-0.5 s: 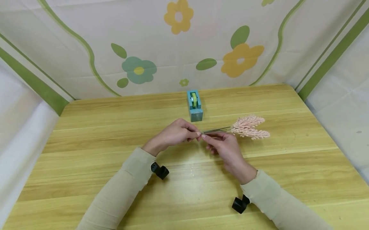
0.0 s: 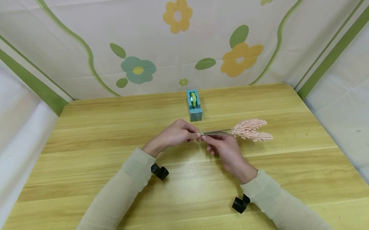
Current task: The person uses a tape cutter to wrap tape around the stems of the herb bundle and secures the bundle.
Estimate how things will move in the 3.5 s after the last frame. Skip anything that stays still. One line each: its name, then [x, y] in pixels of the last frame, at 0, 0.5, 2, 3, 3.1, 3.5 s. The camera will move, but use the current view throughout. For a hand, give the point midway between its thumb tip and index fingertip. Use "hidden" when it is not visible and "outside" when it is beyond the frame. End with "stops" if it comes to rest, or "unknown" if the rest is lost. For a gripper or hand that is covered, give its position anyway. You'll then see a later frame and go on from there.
right hand: [203, 137] [205, 139] [209, 137] [212, 133] [215, 134] [220, 133]

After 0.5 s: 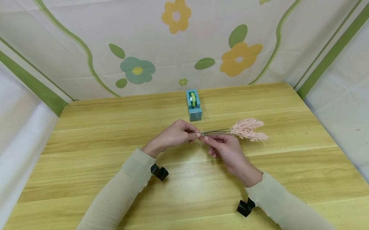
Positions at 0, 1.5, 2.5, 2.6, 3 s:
right hand: [204, 139] [208, 137] [212, 133] [214, 134] [219, 133]

